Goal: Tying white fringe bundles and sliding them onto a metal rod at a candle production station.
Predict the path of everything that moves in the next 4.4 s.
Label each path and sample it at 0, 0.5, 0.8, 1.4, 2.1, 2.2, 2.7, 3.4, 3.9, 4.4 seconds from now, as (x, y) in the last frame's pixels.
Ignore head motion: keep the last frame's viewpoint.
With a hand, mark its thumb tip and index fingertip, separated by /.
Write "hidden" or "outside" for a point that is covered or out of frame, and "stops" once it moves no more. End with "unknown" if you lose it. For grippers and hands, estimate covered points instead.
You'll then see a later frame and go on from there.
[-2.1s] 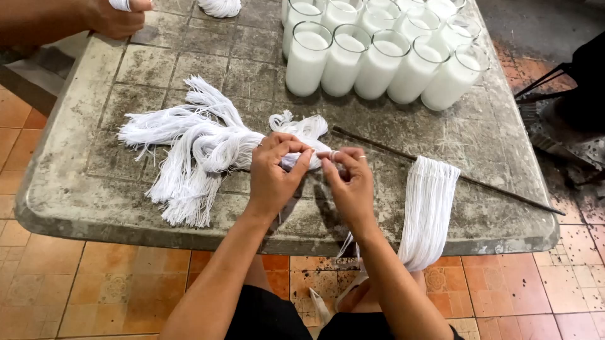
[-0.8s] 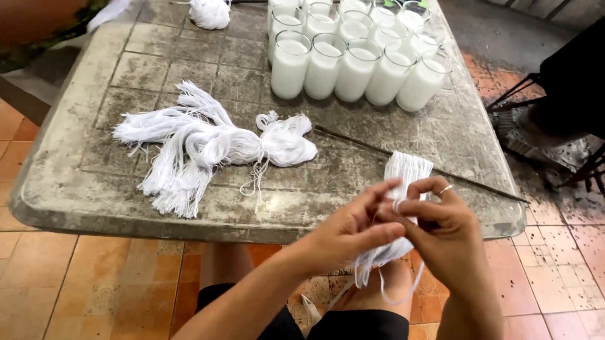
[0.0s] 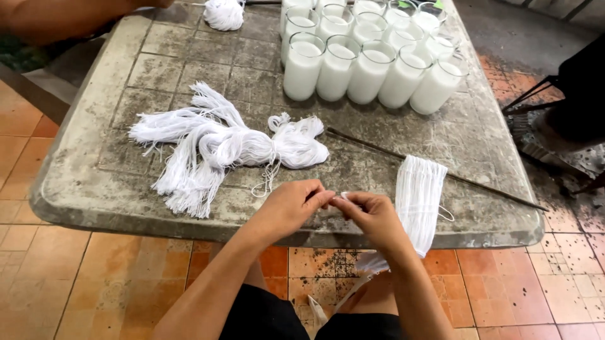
white string bunch: (340, 195) (331, 194) (342, 197) (346, 215) (336, 221) (337, 221) (344, 223) (379, 196) (354, 221) (323, 192)
left hand: (330, 193)/(323, 208) (320, 204)/(316, 221) (291, 201)/(301, 202) (331, 229)/(332, 231) (326, 232)/(336, 237) (328, 235)/(336, 240) (331, 240)/(333, 240) (276, 198)/(271, 205) (315, 208)/(322, 201) (302, 221)/(308, 218)
right hand: (332, 199)/(332, 203) (313, 215)/(316, 195) (331, 201)/(329, 204) (343, 221)/(333, 210) (333, 229)/(322, 229) (334, 231)/(322, 224) (333, 236)/(329, 232) (474, 191)/(480, 204) (397, 204)/(392, 199) (315, 197)/(311, 188)

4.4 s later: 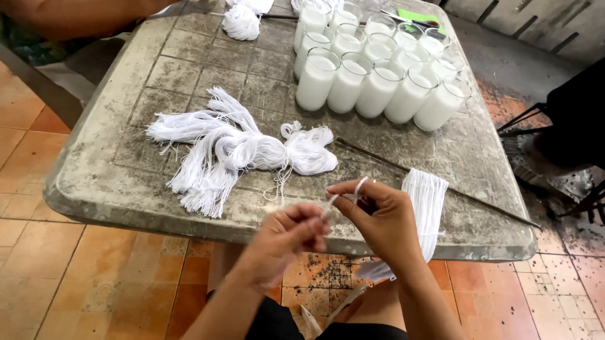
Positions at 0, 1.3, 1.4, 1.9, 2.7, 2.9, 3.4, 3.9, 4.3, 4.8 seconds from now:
white string bunch: (340, 196) (369, 215) (367, 217) (357, 216) (363, 221) (349, 222) (351, 221) (351, 226) (351, 226) (364, 226)
left hand: (318, 224)/(324, 221) (355, 213)/(349, 215) (356, 215)/(351, 215) (344, 215)/(345, 219) (341, 218)/(339, 225) (338, 214)/(337, 225) (335, 213)/(335, 221) (334, 213)/(331, 222) (332, 211)/(328, 221) (347, 228)/(344, 232)
right hand: (333, 201)/(330, 193) (359, 222)/(364, 226) (359, 225)/(362, 227) (358, 218)/(358, 228) (353, 224)/(355, 233) (364, 222)/(347, 229) (348, 235)/(352, 231) (358, 219)/(348, 225) (354, 227)/(355, 231) (351, 230)/(356, 242)

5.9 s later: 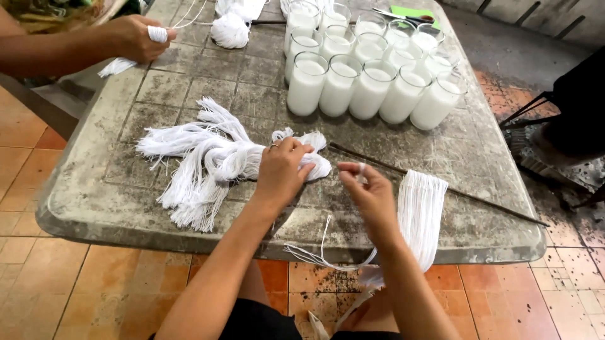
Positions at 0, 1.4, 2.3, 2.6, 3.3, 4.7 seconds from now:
white string bunch: (361, 173) (496, 281) (429, 222) (337, 216) (336, 218) (415, 221)
white string strand: hidden (356, 215) (360, 233) (382, 231) (391, 230) (335, 258)
left hand: (313, 168)/(311, 152) (319, 179)/(330, 143) (286, 225)/(285, 217) (316, 231)/(314, 224) (320, 225)/(316, 217) (284, 232)/(280, 227)
right hand: (340, 176)/(342, 167) (564, 252)/(572, 258) (418, 228)/(425, 219) (324, 233)/(332, 221) (328, 228)/(334, 228) (396, 224)/(403, 220)

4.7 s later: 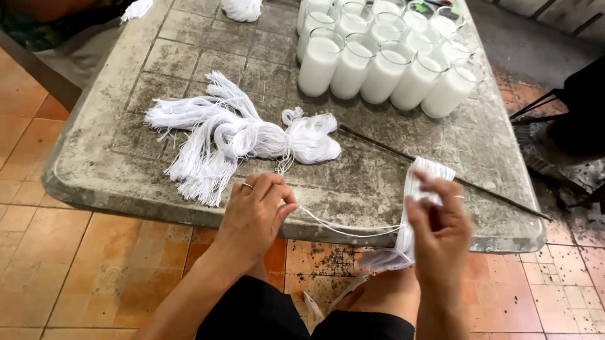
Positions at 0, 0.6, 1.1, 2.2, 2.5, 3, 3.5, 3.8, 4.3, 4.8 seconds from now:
white string bunch: (427, 198) (428, 191) (488, 206) (371, 232) (374, 219) (376, 209) (369, 208) (362, 208) (374, 221) (367, 214)
white string strand: (345, 232) (377, 209) (378, 198) (330, 251) (325, 242) (358, 214) (358, 211) (348, 216) (345, 214) (353, 222)
left hand: (295, 206)/(290, 201) (345, 228)/(358, 242) (270, 193)/(271, 194) (346, 231)/(349, 231) (346, 229)/(357, 219) (356, 211)/(350, 213) (353, 215)/(354, 211) (342, 209)/(337, 216) (333, 203)/(333, 211) (348, 220)/(343, 228)
right hand: (407, 201)/(415, 197) (416, 194)/(416, 194) (477, 200)/(478, 207) (352, 251)/(351, 246) (357, 234)/(359, 228) (357, 220)/(362, 216) (361, 216)/(359, 217) (360, 212)/(360, 222) (359, 222)/(354, 222) (356, 225)/(348, 208)

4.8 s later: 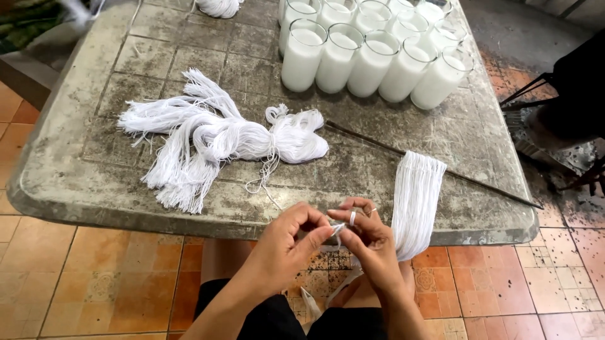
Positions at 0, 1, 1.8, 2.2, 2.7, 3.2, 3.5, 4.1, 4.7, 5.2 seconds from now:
white string bunch: (352, 219) (382, 255) (348, 144) (329, 148) (377, 177) (464, 295) (537, 209) (423, 202) (311, 192) (311, 194)
white string strand: hidden hidden hidden hidden (340, 167) (413, 290) (412, 207) (352, 195) (369, 205) (369, 207)
left hand: (331, 228)/(325, 237) (344, 285)/(340, 297) (307, 152)/(303, 152) (304, 147)/(301, 150) (304, 158)/(301, 156) (331, 179)/(337, 169) (322, 205)/(325, 230) (292, 205)/(288, 195) (289, 194)/(280, 195) (287, 200)/(277, 200)
right hand: (340, 232)/(332, 213) (449, 207)/(421, 203) (329, 151)/(327, 147) (309, 156)/(316, 150) (365, 184)/(365, 188) (404, 292)/(411, 286) (516, 210)/(517, 222) (415, 202)/(420, 206) (303, 202)/(308, 198) (301, 205)/(307, 200)

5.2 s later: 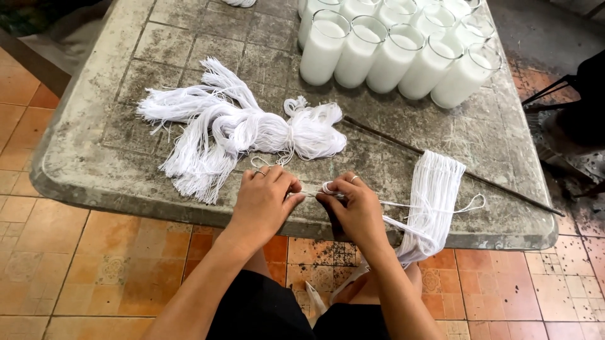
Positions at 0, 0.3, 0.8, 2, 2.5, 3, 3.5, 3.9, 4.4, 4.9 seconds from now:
white string bunch: (328, 188) (340, 195) (513, 171) (452, 186) (363, 182) (366, 184) (414, 224) (398, 197) (390, 204) (384, 209)
white string strand: (388, 203) (413, 207) (403, 193) (318, 169) (347, 186) (349, 188) (353, 233) (331, 213) (372, 211) (368, 208)
left hand: (304, 193)/(294, 192) (312, 179)/(339, 175) (332, 218)/(341, 232) (227, 134)/(226, 135) (349, 195)/(347, 191) (346, 188)/(346, 183) (378, 227)/(377, 222) (375, 229)/(367, 249) (368, 210)/(364, 206) (368, 216)/(367, 210)
right hand: (318, 198)/(325, 193) (322, 205)/(327, 201) (491, 169)/(486, 173) (425, 177)/(437, 169) (348, 210)/(355, 197) (347, 194)/(362, 207) (386, 244)/(388, 236) (384, 210)/(387, 212) (373, 219)/(376, 218) (374, 218)/(370, 214)

